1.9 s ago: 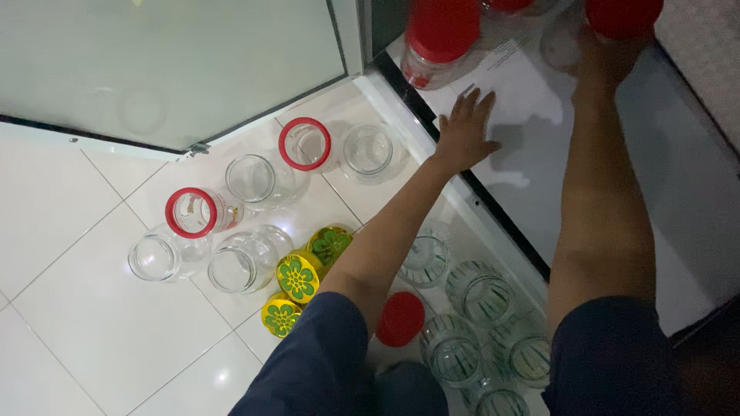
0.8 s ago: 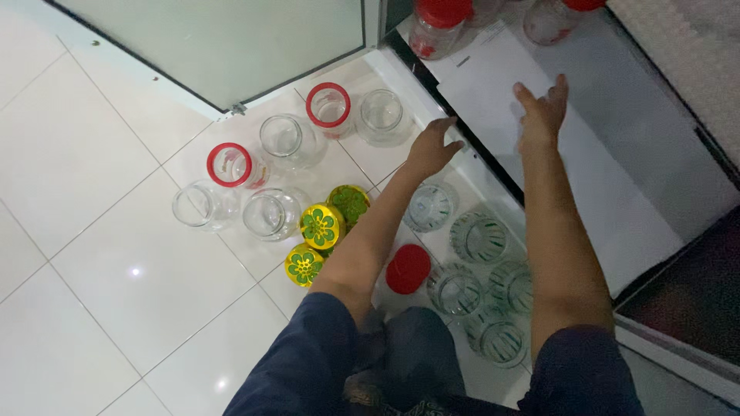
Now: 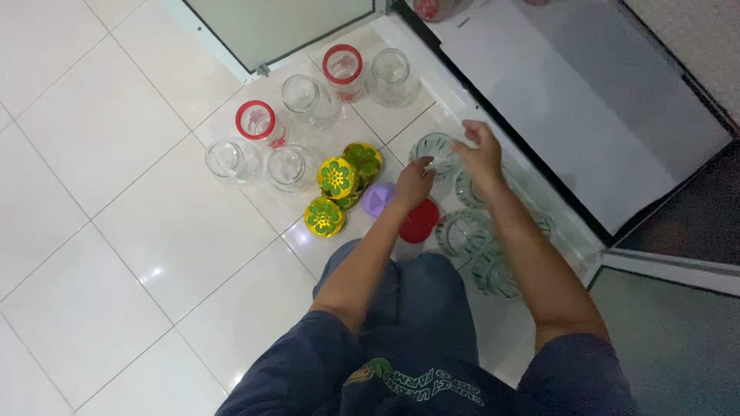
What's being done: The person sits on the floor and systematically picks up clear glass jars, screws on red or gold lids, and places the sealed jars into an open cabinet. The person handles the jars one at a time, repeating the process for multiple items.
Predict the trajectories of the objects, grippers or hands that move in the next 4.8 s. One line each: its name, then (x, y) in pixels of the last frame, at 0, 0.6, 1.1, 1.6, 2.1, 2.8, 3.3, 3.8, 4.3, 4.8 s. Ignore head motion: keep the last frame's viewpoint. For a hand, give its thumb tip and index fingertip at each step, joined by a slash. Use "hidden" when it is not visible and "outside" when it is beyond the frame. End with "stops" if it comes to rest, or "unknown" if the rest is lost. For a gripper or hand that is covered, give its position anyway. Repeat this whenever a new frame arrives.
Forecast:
red plastic lid: (419, 220) (414, 221) (411, 224) (411, 221) (409, 209) (371, 124) (339, 62) (322, 40) (326, 42) (327, 53)
left hand: (432, 171)/(430, 159) (416, 212)/(412, 210) (410, 216)/(406, 217) (407, 214)/(404, 214) (404, 198)/(406, 200) (353, 133)/(356, 132) (334, 96)/(337, 95) (305, 72)/(323, 75) (305, 72)/(327, 75) (323, 87)/(336, 94)
right hand: (452, 144)/(462, 124) (419, 215)/(417, 201) (416, 225)/(409, 203) (413, 235)/(407, 203) (410, 211)/(408, 192) (369, 156)/(368, 106) (346, 100)/(337, 48) (329, 81)/(316, 25) (331, 80)/(319, 28) (328, 85)/(318, 39)

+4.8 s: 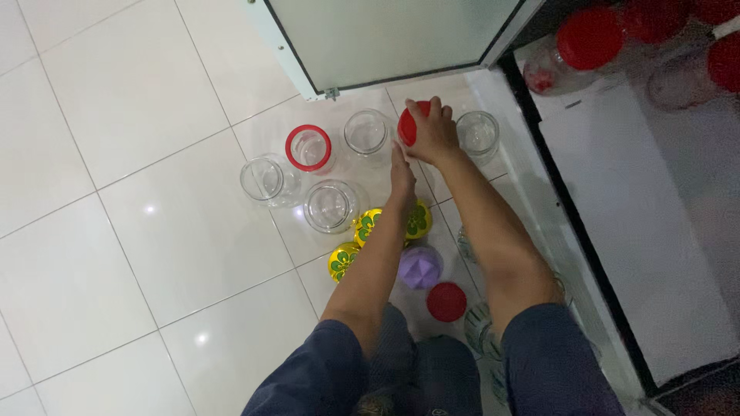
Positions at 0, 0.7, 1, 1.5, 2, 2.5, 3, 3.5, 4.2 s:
red-rimmed jar with flower print: (416, 134) (451, 170) (470, 203) (501, 251) (530, 291) (541, 304) (545, 298) (542, 275) (560, 233)
red plastic lid: (417, 124) (468, 182) (499, 247) (556, 342) outside outside (614, 382) (608, 341) (615, 245)
left hand: (393, 144)/(399, 147) (413, 179)/(418, 177) (431, 209)/(467, 204) (453, 253)/(493, 245) (473, 288)/(524, 288) (482, 296)/(535, 300) (484, 289)/(536, 293) (479, 267)/(523, 260) (506, 220)/(538, 220)
right hand: (404, 150)/(409, 100) (450, 207)/(459, 139) (484, 262)/(487, 182) (521, 344)/(536, 242) (565, 410)/(573, 298) (603, 368)/(579, 307) (595, 348)/(605, 280) (568, 350)/(655, 249) (573, 263)/(639, 203)

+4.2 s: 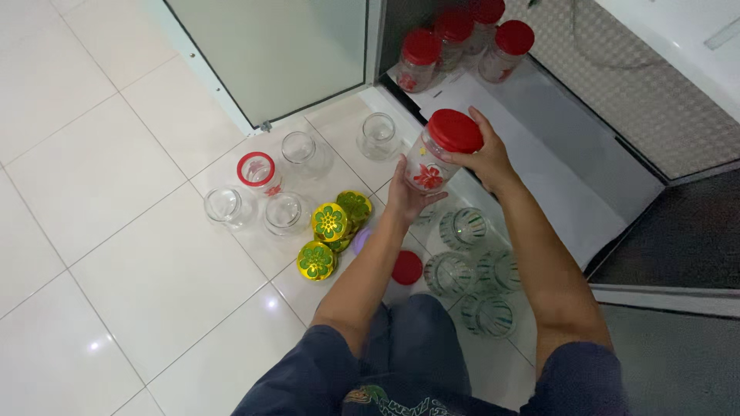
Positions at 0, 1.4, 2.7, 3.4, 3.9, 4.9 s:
red-rimmed jar with flower print: (439, 154) (468, 85) (475, 72) (458, 69) stops
red plastic lid: (456, 131) (479, 72) (485, 59) (466, 54) stops
left hand: (400, 157)/(429, 157) (454, 116)/(445, 98) (444, 121)/(441, 116) (403, 162)/(403, 158) (344, 175)/(344, 167) (254, 178)/(255, 174)
right hand: (444, 159)/(470, 109) (461, 88)/(498, 60) (470, 99)/(511, 73) (425, 136)/(455, 103) (366, 157)/(382, 123) (280, 173)/(284, 154)

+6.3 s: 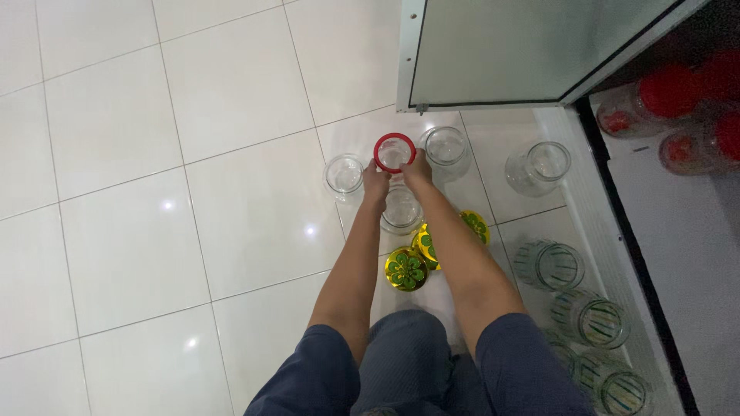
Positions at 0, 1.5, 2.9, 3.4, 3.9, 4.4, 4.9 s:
red-rimmed jar with flower print: (394, 157) (479, 214) (502, 294) (498, 286) (502, 286) (518, 303) (548, 344)
red plastic lid: (496, 326) (496, 326) (496, 326) (483, 328) (486, 319) (555, 319) (617, 363)
left hand: (389, 175)/(375, 158) (473, 233)/(450, 206) (503, 308)/(483, 259) (498, 305)/(481, 255) (502, 307)/(480, 255) (515, 319)/(495, 262) (542, 357)/(532, 293)
right hand: (400, 166)/(414, 151) (497, 210)/(506, 189) (491, 313)/(499, 305) (469, 343)/(493, 299) (474, 336)/(489, 303) (530, 328)/(562, 291) (575, 359)/(624, 311)

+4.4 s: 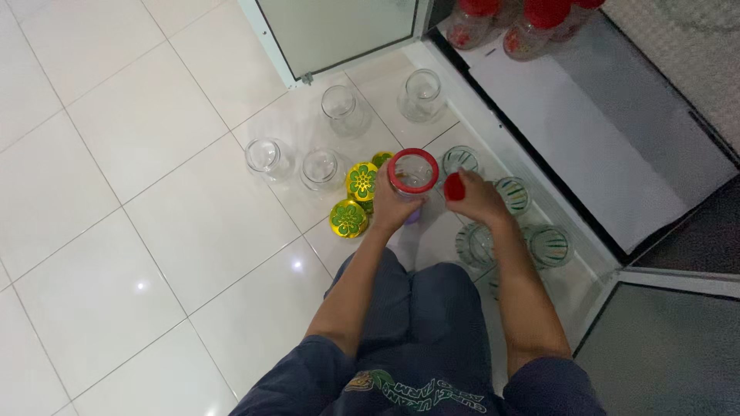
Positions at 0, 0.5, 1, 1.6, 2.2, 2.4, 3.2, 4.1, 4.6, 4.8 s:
red-rimmed jar with flower print: (410, 177) (431, 184) (453, 194) (461, 197) (459, 191) (460, 184) (464, 175) (473, 149) (492, 112) (499, 96)
red plastic lid: (456, 187) (476, 178) (467, 198) (471, 202) (468, 188) (469, 183) (474, 166) (485, 138) (505, 95) (513, 77)
left hand: (424, 200)/(390, 159) (446, 214)/(416, 162) (467, 229)/(440, 170) (480, 232)/(448, 167) (484, 222)/(448, 162) (482, 217)/(446, 157) (483, 207)/(454, 146) (490, 175)/(455, 123) (491, 142)/(475, 81) (476, 124)/(477, 75)
right hand: (446, 209)/(463, 171) (460, 196)/(480, 143) (457, 215)/(465, 160) (463, 203)/(469, 159) (459, 191)/(467, 152) (460, 192)/(469, 144) (464, 186)/(464, 141) (470, 170)/(507, 111) (485, 126)/(532, 77) (491, 106)/(542, 61)

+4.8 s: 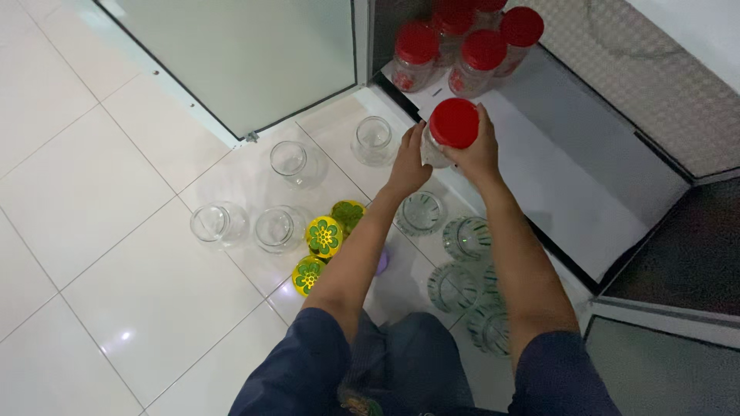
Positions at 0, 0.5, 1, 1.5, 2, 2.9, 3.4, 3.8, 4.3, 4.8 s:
red-rimmed jar with flower print: (446, 136) (444, 104) (439, 95) stops
red plastic lid: (454, 122) (450, 93) (444, 81) stops
left hand: (428, 167)/(421, 120) (426, 156)/(426, 114) (426, 140)/(422, 102) (431, 136)/(422, 105) (412, 141)/(406, 131) (329, 223)/(324, 213) (314, 242)/(306, 236) (314, 248)/(304, 242) (315, 249)/(306, 245) (324, 242)/(314, 233)
right hand: (439, 149)/(480, 103) (431, 118)/(471, 76) (426, 106)/(467, 67) (430, 104)/(466, 69) (427, 125)/(459, 95) (357, 213)/(361, 188) (339, 251)/(341, 224) (332, 256)/(334, 229) (332, 258)/(333, 231) (344, 250)/(352, 220)

